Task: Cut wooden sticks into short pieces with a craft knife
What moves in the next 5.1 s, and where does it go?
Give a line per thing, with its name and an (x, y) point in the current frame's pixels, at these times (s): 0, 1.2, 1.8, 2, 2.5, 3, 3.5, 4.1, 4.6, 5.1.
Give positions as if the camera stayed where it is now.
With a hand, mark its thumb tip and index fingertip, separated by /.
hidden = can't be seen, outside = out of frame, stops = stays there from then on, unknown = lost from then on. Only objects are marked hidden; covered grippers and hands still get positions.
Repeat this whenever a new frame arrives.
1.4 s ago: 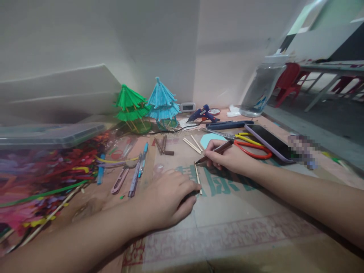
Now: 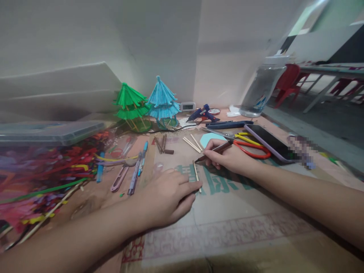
right hand: (203, 152)/(208, 156) (201, 156)/(207, 159) (201, 154)/(207, 157) (201, 154)/(207, 156) (200, 155)/(207, 158) (201, 154)/(207, 158) (202, 157)/(207, 159) (201, 162)/(209, 162) stops

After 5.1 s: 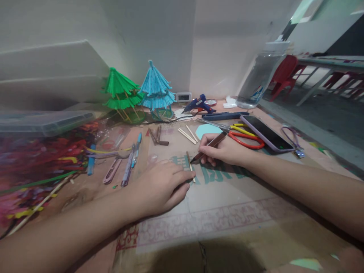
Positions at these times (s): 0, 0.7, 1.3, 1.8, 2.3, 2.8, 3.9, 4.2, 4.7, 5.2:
brown marker pen: (208, 148) (209, 149) (214, 136) (222, 136) (212, 148) (213, 147) (210, 148) (211, 153) (213, 146) (213, 146)
left hand: (187, 186)/(194, 177) (188, 185)/(196, 177) (192, 188)/(190, 151) (193, 180)/(188, 144) (194, 178)/(190, 142) (196, 181)/(190, 144) (192, 176)/(192, 142) (192, 175)/(191, 145) (183, 160)/(189, 153) (181, 160)/(188, 157)
right hand: (195, 151)/(203, 152) (195, 155)/(203, 155) (201, 133)/(206, 138) (207, 137)/(211, 142) (199, 151)/(201, 151) (199, 149)/(202, 152) (197, 151)/(202, 154) (197, 157)/(203, 160) (198, 143)/(203, 151) (199, 146)/(201, 152)

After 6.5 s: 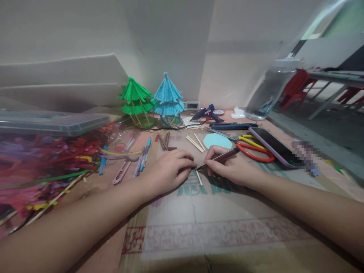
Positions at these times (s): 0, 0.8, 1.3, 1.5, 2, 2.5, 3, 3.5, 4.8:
brown marker pen: (218, 159) (219, 165) (217, 160) (217, 162) (218, 159) (219, 164) (219, 167) stops
right hand: (204, 163)/(209, 165) (205, 171)/(211, 171) (203, 163)/(207, 166) (204, 167)/(210, 168) (204, 165)/(209, 166) (205, 171)/(211, 170) (205, 174)/(211, 172) stops

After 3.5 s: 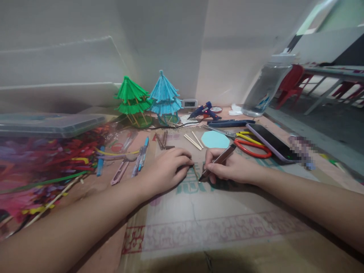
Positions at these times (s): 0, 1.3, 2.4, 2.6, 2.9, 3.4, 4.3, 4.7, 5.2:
brown marker pen: (217, 163) (218, 163) (216, 155) (217, 158) (217, 158) (217, 161) (216, 154) (215, 157) (217, 157)
right hand: (203, 171)/(209, 169) (204, 173)/(211, 171) (203, 160)/(208, 161) (204, 164)/(209, 164) (204, 165)/(209, 165) (205, 169)/(210, 167) (203, 158)/(207, 160) (203, 161)/(207, 162) (204, 163)/(209, 163)

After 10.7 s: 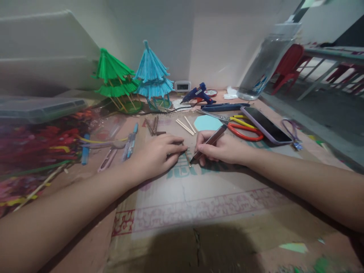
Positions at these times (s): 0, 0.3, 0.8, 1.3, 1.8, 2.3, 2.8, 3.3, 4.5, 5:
brown marker pen: (209, 144) (208, 140) (208, 143) (209, 148) (210, 145) (213, 137) (208, 137) (207, 138) (207, 140) (207, 141)
right hand: (194, 150)/(201, 151) (193, 144)/(199, 146) (194, 147)/(200, 148) (195, 154)/(202, 154) (196, 153)/(203, 153) (198, 143)/(204, 145) (194, 141)/(200, 143) (192, 141)/(197, 143) (193, 144)/(199, 146) (194, 146)/(199, 148)

